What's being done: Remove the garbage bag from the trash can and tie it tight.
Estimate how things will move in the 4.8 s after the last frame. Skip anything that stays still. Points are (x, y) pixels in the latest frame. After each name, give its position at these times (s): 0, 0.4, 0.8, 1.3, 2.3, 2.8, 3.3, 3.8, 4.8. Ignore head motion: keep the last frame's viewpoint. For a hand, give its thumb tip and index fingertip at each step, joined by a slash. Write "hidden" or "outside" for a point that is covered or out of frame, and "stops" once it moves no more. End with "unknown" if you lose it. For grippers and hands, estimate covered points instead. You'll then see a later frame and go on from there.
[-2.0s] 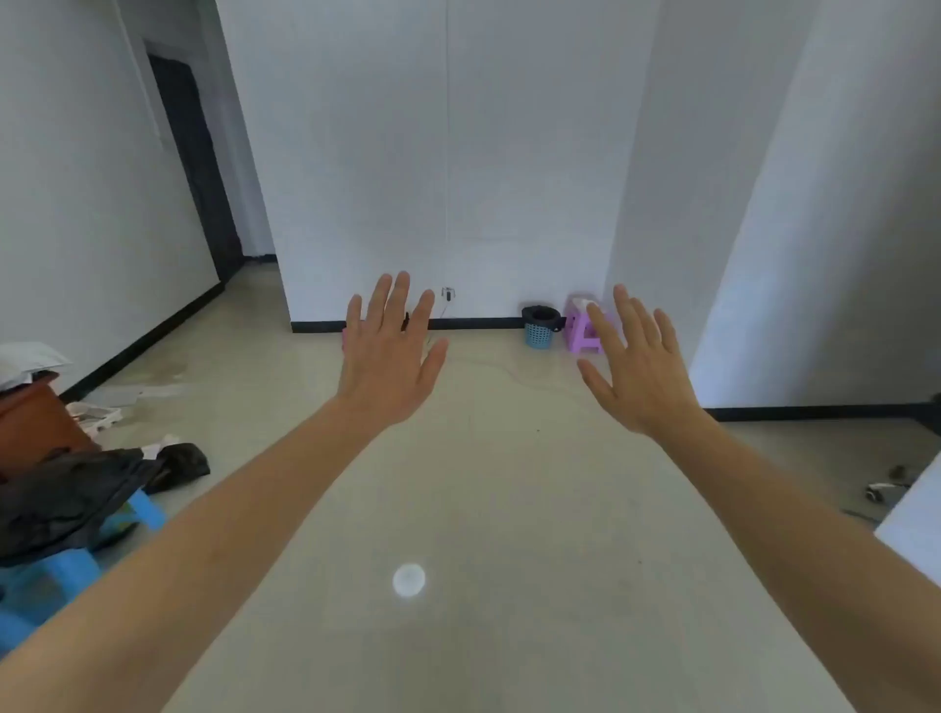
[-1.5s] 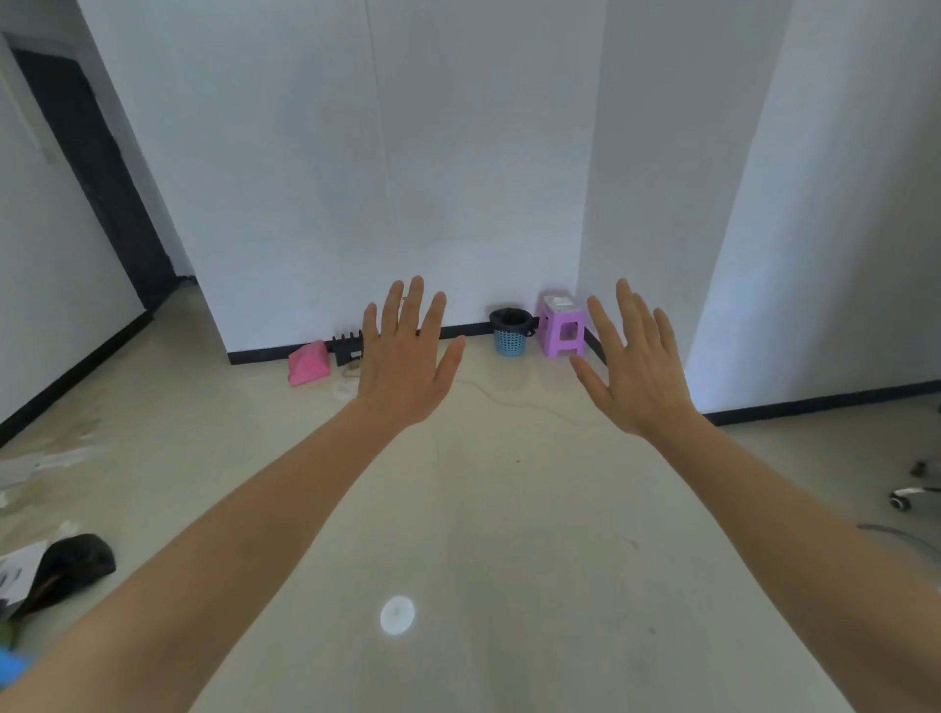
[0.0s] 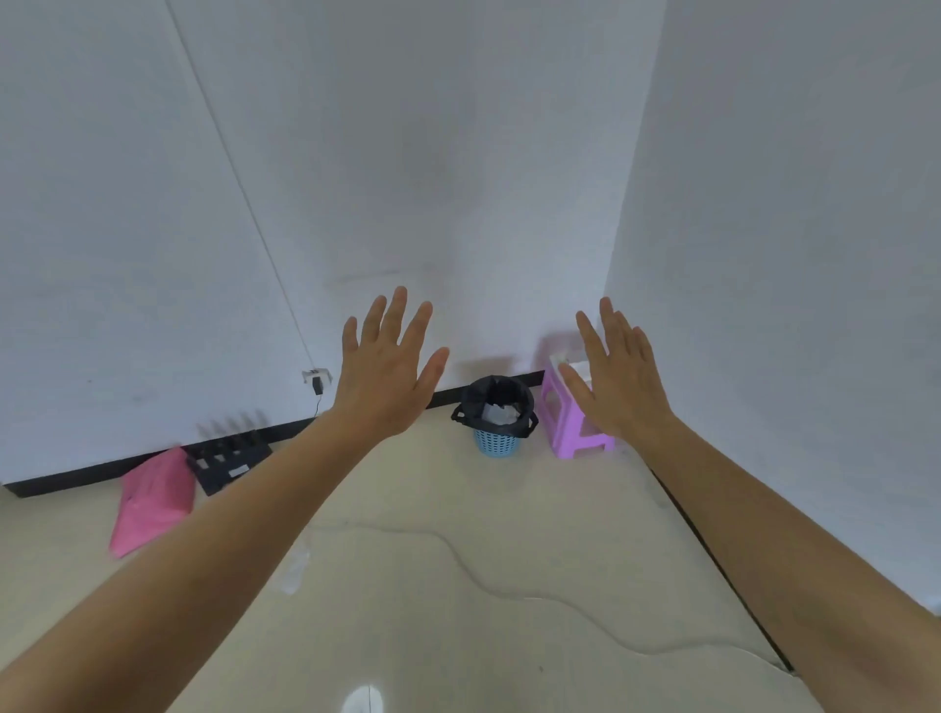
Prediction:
black garbage bag: (497, 407) (497, 407) (497, 407) (497, 407) (495, 407) (489, 401) (490, 379) (487, 383) (496, 408)
left hand: (440, 349)/(423, 301) (414, 256)/(403, 232) (474, 233)/(472, 218) (483, 283)/(477, 281) (463, 392)/(466, 400) (490, 389)/(495, 388) (478, 356)/(477, 352) (483, 345)/(479, 338) (506, 388)/(503, 372)
right hand: (567, 367)/(584, 321) (499, 281)/(513, 256) (533, 263)/(553, 252) (537, 304)/(549, 303) (532, 408)/(521, 412) (512, 417)/(518, 416) (537, 376)/(537, 384) (522, 368)/(533, 371) (511, 394)/(533, 395)

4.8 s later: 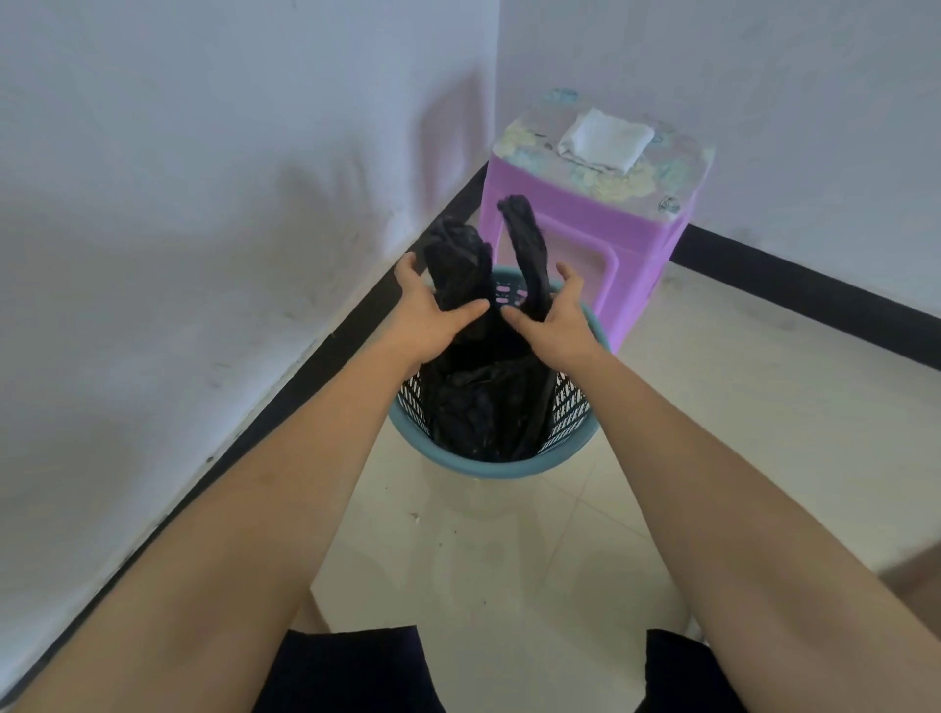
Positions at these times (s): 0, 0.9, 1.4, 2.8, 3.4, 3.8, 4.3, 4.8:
black garbage bag: (487, 379) (479, 388) (472, 386) (492, 405) (466, 395) (470, 407) stops
left hand: (485, 301)/(423, 260) (462, 310)/(459, 314) (397, 283)/(414, 274) (491, 364)/(493, 387) (414, 338)/(420, 326) (432, 358)/(438, 350) (424, 347)/(415, 333) (420, 352)/(416, 342)
right hand: (502, 310)/(550, 273) (470, 321)/(476, 332) (532, 319)/(515, 329) (521, 246)/(494, 276) (503, 362)/(511, 333) (474, 359)/(464, 350) (471, 408)/(470, 410) (507, 365)/(478, 358)

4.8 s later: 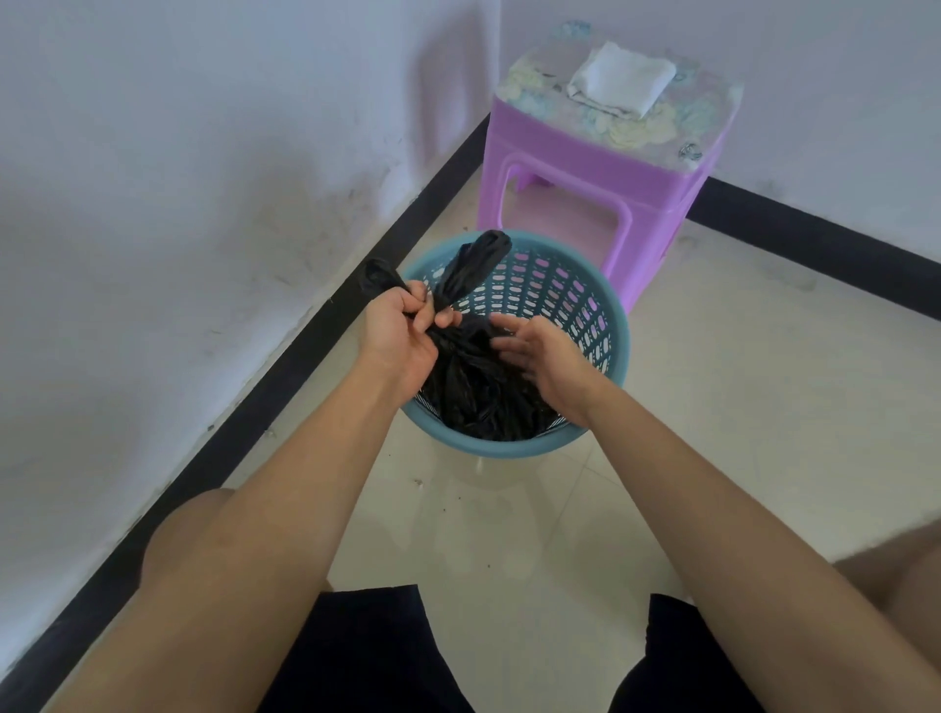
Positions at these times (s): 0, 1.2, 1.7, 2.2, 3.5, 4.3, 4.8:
black garbage bag: (478, 375) (487, 365) (485, 377) (493, 393) (479, 386) (482, 390) (479, 396)
left hand: (423, 315)/(419, 304) (378, 281)/(387, 270) (423, 230)/(446, 234) (488, 327)/(478, 319) (398, 311)/(402, 311) (407, 325)/(419, 314) (464, 276)/(484, 281)
right hand: (515, 328)/(485, 320) (604, 265)/(598, 258) (515, 368)/(531, 360) (502, 370)/(505, 364) (515, 331)/(538, 338) (520, 334)/(535, 368) (521, 311)/(508, 333)

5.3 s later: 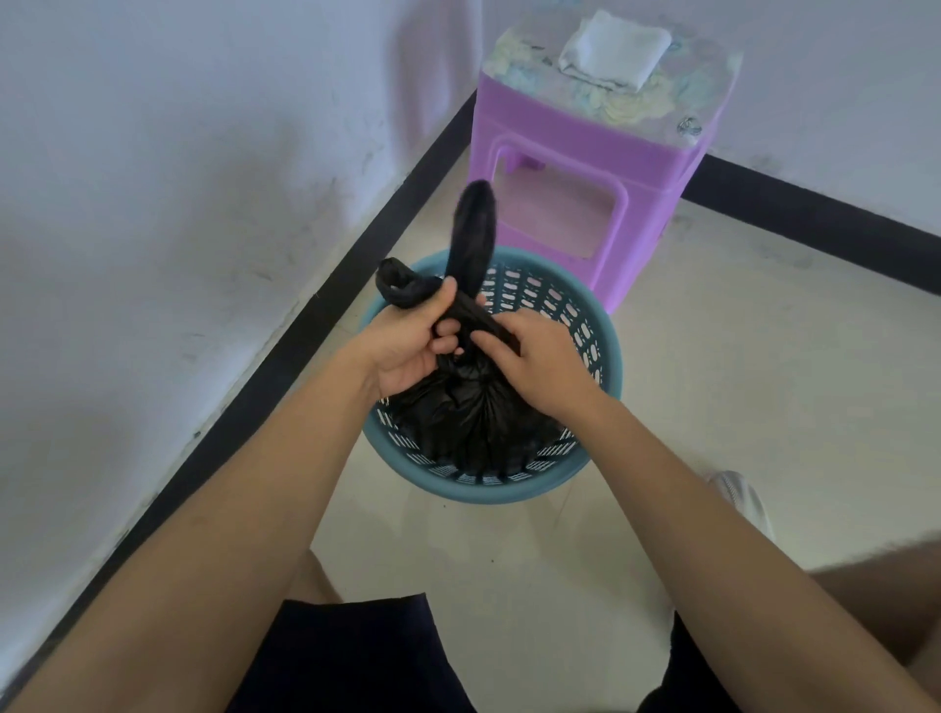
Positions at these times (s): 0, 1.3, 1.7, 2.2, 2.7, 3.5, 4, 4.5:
black garbage bag: (470, 400) (482, 394) (482, 388) (483, 388) (473, 387) (463, 381) (466, 390) (469, 373)
left hand: (457, 281)/(483, 304) (453, 305)/(476, 315) (466, 332)/(431, 330) (470, 364)/(433, 346) (441, 339)/(443, 332) (443, 336)/(443, 309) (441, 348)/(442, 316) (450, 345)/(431, 328)
right hand: (477, 334)/(481, 335) (553, 280)/(548, 242) (536, 331)/(528, 307) (529, 327)/(520, 314) (479, 347)/(480, 343) (484, 341)/(492, 350) (473, 366)/(463, 358) (473, 339)/(471, 322)

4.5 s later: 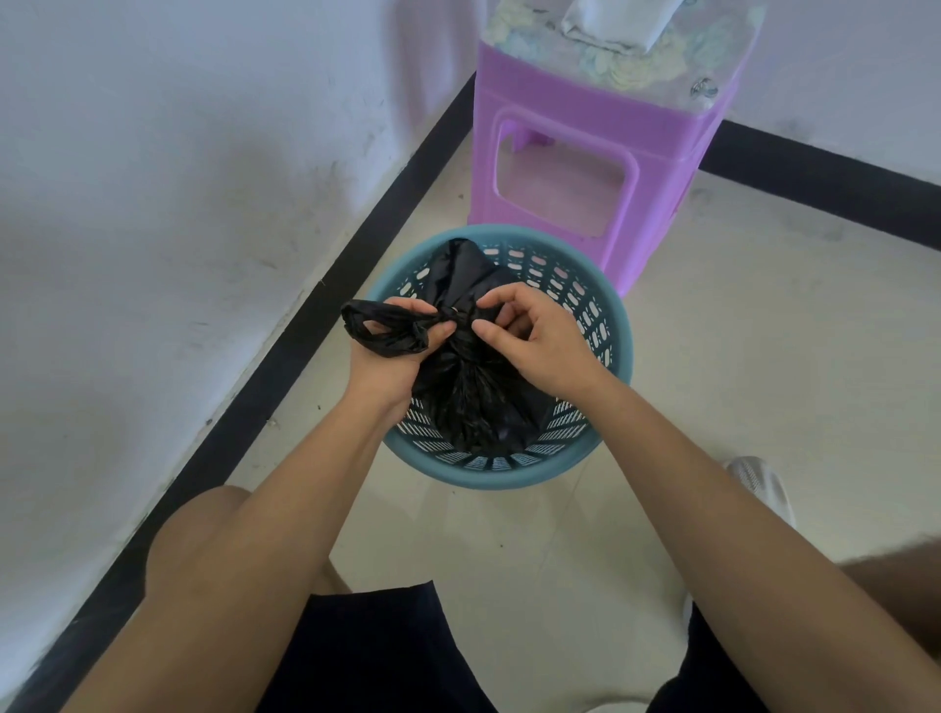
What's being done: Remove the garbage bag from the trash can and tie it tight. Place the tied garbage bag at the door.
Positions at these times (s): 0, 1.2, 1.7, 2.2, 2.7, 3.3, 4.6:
black garbage bag: (473, 360) (491, 342) (493, 296) hidden hidden hidden hidden
left hand: (453, 331)/(433, 314) (439, 290)/(452, 297) (424, 245)/(432, 259) unknown
right hand: (477, 325)/(475, 307) (542, 286)/(542, 287) (541, 247)/(526, 196) unknown

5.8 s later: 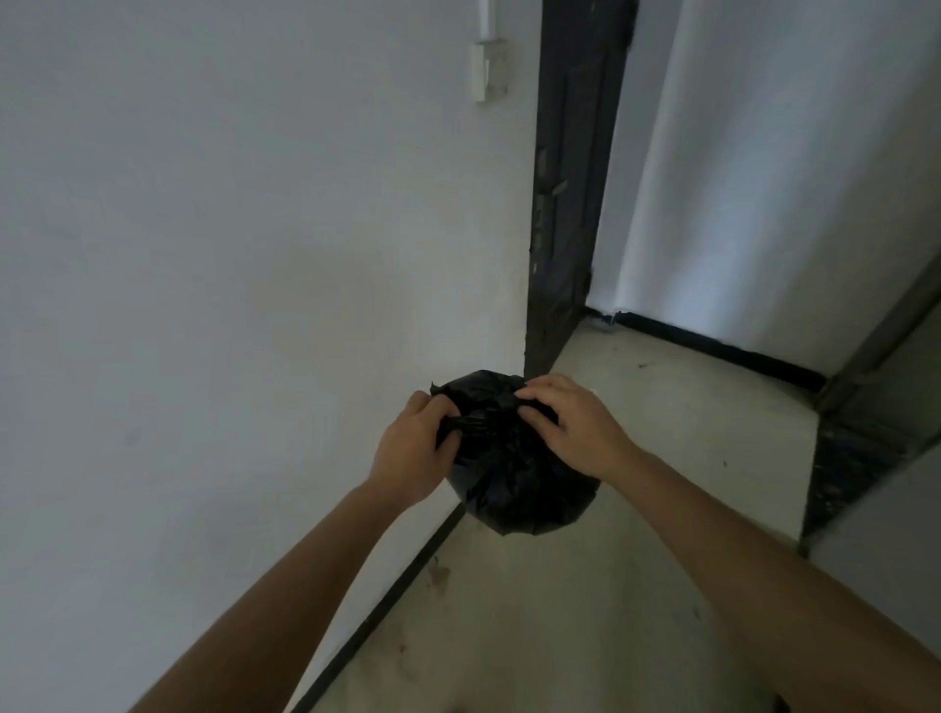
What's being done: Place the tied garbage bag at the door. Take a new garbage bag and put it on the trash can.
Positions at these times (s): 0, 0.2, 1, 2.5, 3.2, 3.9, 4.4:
black garbage bag: (515, 456) (541, 349) (550, 376) (548, 352) hidden hidden hidden
left hand: (454, 433)/(456, 420) (492, 354)/(495, 344) (523, 390)/(524, 382) (472, 328)/(446, 313) unknown
right hand: (524, 412)/(514, 397) (556, 343)/(548, 334) (558, 378)/(582, 382) (492, 320)/(493, 293) unknown

